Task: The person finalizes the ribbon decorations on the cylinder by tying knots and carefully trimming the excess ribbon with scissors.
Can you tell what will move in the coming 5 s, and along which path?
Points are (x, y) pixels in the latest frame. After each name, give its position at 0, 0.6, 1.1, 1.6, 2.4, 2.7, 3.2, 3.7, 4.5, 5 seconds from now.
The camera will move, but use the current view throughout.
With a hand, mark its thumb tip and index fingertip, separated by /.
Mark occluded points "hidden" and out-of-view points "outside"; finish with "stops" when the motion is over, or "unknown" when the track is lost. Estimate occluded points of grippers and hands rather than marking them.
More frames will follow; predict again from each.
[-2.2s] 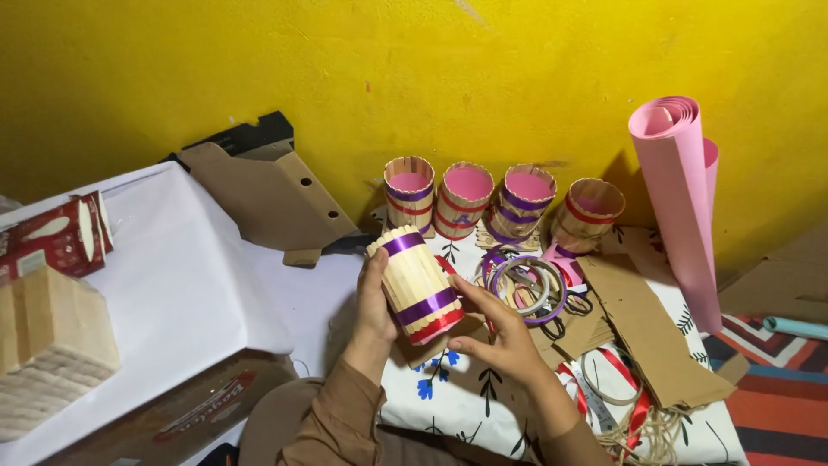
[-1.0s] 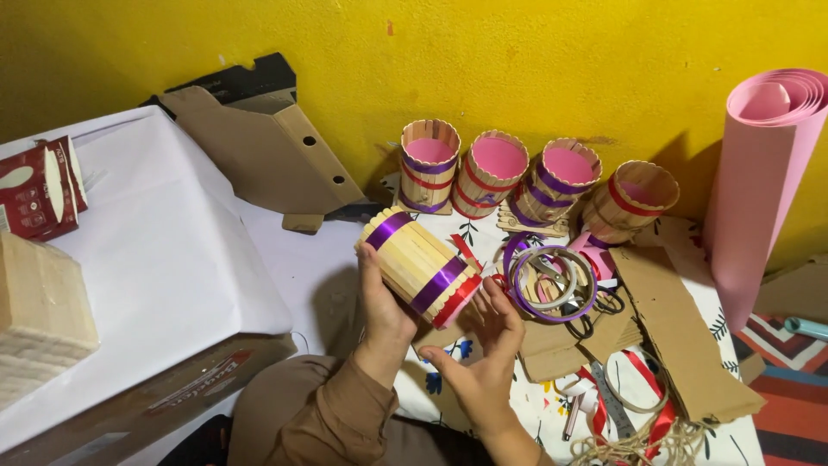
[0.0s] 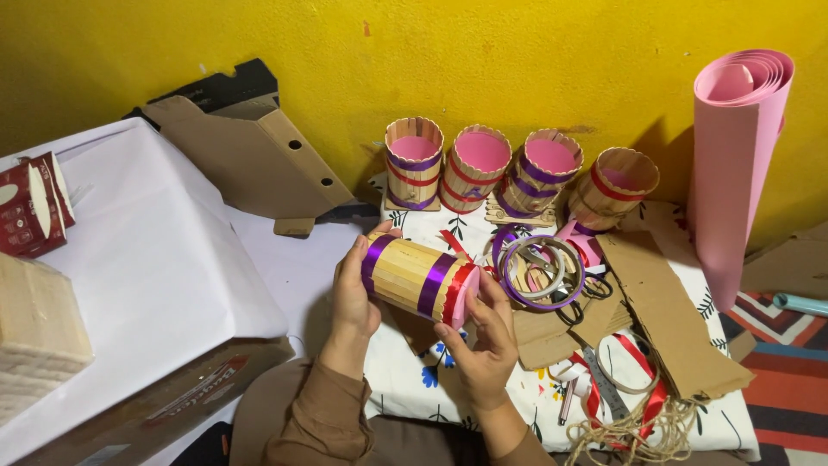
popsicle-stick cylinder coin bank with purple and red ribbons: (419, 280) (419, 284) (417, 283) (415, 281) (403, 290) (410, 291) (416, 293) (420, 294) (412, 280) (417, 281)
left hand: (362, 237)/(391, 225) (363, 240)/(392, 231) (361, 242)/(391, 232) (360, 240)/(391, 231) (349, 230)/(388, 231) (364, 240)/(389, 232) (377, 241)/(394, 238) (385, 243)/(402, 239) (363, 233)/(383, 221) (396, 239)/(389, 218)
right hand: (441, 326)/(466, 294) (441, 330)/(457, 311) (440, 330)/(456, 313) (435, 331)/(452, 318) (436, 343)/(439, 301) (439, 345)/(439, 309) (441, 345)/(441, 316) (446, 345)/(444, 320) (426, 346)/(454, 282) (425, 338)/(459, 281)

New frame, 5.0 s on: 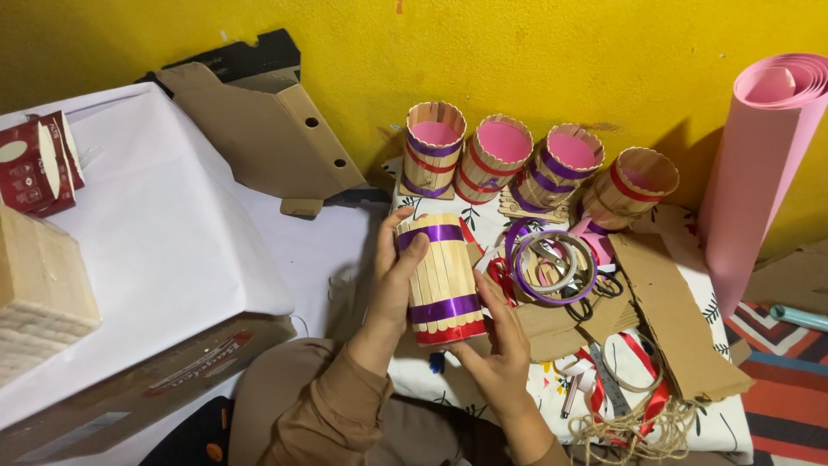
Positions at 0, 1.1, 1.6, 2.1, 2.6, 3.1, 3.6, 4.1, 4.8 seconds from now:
popsicle-stick cylinder coin bank with purple and red ribbons: (440, 280) (441, 280) (443, 276) (449, 271) (449, 279) (448, 272) (454, 276) (478, 315) (469, 305)
left hand: (423, 236)/(413, 213) (429, 245)/(423, 220) (426, 237)/(445, 231) (422, 240)/(425, 221) (437, 251)/(451, 233) (438, 253)/(424, 213) (473, 317)/(458, 249) (501, 348)/(475, 274) (490, 320)/(470, 282)
right hand: (444, 337)/(483, 282) (461, 332)/(474, 294) (458, 328)/(479, 291) (479, 323)/(489, 288) (467, 337)/(487, 291) (473, 332)/(495, 298) (448, 338)/(496, 273) (457, 342)/(489, 289) (503, 347)/(503, 317)

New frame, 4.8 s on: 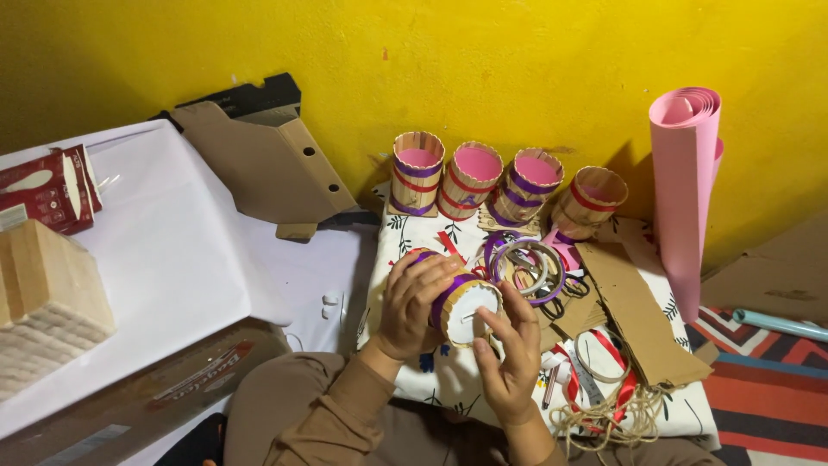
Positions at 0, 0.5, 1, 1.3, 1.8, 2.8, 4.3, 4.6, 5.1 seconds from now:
popsicle-stick cylinder coin bank with purple and red ribbons: (450, 300) (444, 284) (443, 272) (441, 274) (439, 269) (422, 264) (426, 263) stops
left hand: (469, 313)/(450, 279) (458, 291)/(440, 259) (464, 287)/(430, 247) (465, 295)/(428, 249) (462, 300)/(418, 240) (403, 241)/(416, 236) (425, 238)/(428, 243) (428, 235)/(433, 243) (433, 239)/(432, 243)
right hand: (481, 336)/(481, 309) (449, 318)/(461, 288) (447, 292)/(449, 268) (447, 291)/(453, 272) (435, 307)/(456, 264) (426, 314)/(446, 267) (441, 305)/(452, 261) stops

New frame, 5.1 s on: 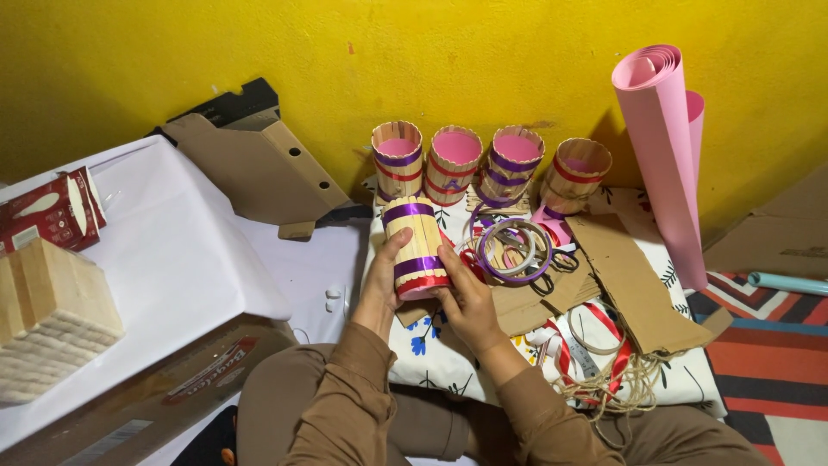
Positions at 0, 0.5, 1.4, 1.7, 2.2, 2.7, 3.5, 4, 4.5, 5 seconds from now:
popsicle-stick cylinder coin bank with purple and red ribbons: (417, 247) (415, 248) (422, 254) (422, 256) (421, 256) (422, 248) (441, 244) (433, 247) (421, 243) (413, 241)
left hand: (416, 224)/(421, 228) (402, 219)/(422, 222) (417, 226)/(409, 224) (417, 229)/(410, 226) (416, 228)/(418, 226) (393, 227)/(392, 215) (399, 229)/(400, 211) (405, 234)/(398, 217) (375, 225)/(367, 211) (386, 225)/(402, 213)
right hand: (430, 288)/(440, 249) (417, 300)/(438, 245) (425, 299)/(438, 255) (423, 302)/(435, 256) (426, 299)/(437, 256) (434, 293)/(456, 242) (452, 269)/(487, 241) (452, 269)/(476, 256) (438, 282)/(470, 255) (426, 292)/(456, 254)

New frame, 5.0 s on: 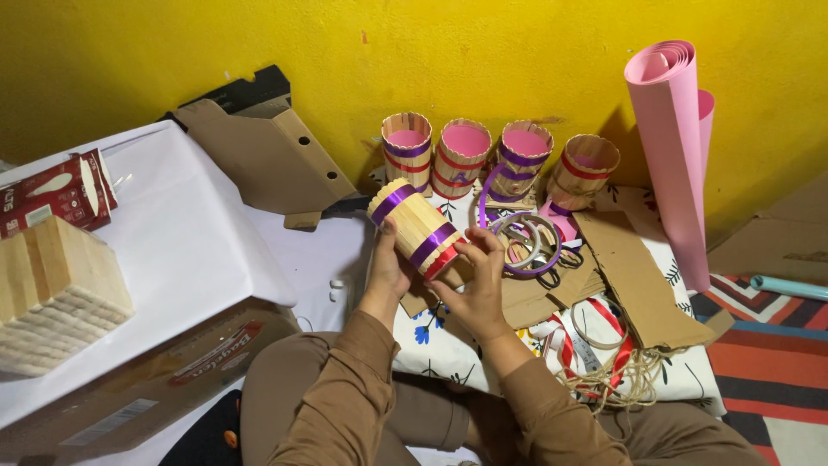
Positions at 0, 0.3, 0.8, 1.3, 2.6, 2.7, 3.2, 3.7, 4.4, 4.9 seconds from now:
popsicle-stick cylinder coin bank with purple and red ribbons: (417, 229) (414, 230) (430, 232) (442, 236) (435, 227) (434, 227) (416, 231) (415, 253) stops
left hand: (390, 211)/(406, 202) (410, 217)/(409, 202) (456, 252)/(429, 210) (461, 261)/(425, 208) (443, 236)/(446, 212) (448, 241)/(445, 209) (438, 259)/(391, 218) (395, 228)/(398, 228) (384, 227)/(406, 232) (398, 230)/(406, 233)
right hand: (428, 280)/(459, 242) (428, 281)/(461, 228) (427, 281)/(462, 226) (436, 272)/(463, 221) (437, 278)/(493, 211) (443, 263)/(497, 213) (451, 260)/(480, 205) (435, 297)/(442, 257) (428, 301)/(447, 252) (424, 294)/(446, 272)

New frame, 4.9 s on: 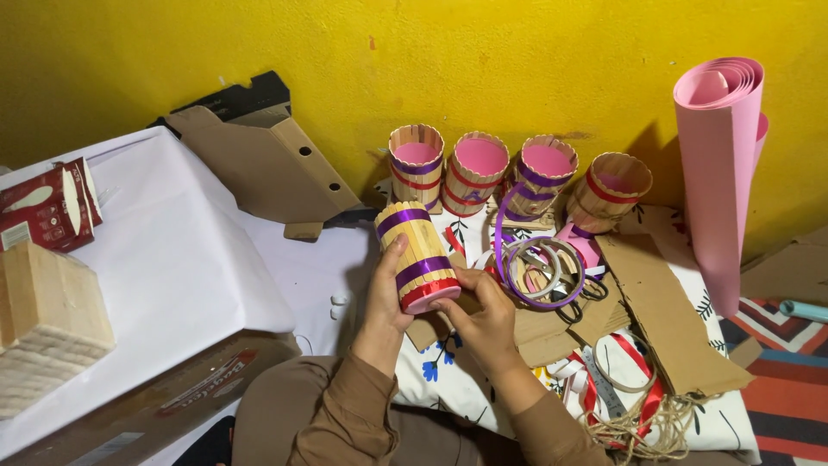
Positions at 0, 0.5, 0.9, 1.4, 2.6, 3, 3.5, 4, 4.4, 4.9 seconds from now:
left hand: (405, 233)/(413, 235) (406, 233)/(420, 237) (406, 230)/(423, 237) (405, 226)/(409, 233) (403, 227)/(394, 221) (405, 228)/(391, 220) (408, 227)/(395, 215) (411, 225)/(400, 217) (409, 230)/(400, 220) (398, 231)/(413, 229)
right hand: (431, 300)/(455, 277) (429, 300)/(453, 280) (432, 298)/(455, 277) (424, 304)/(455, 249) (433, 302)/(441, 260) (438, 300)/(438, 259) (434, 299)/(432, 263) (434, 303)/(431, 269) (433, 302)/(430, 271) (426, 312)/(442, 256)

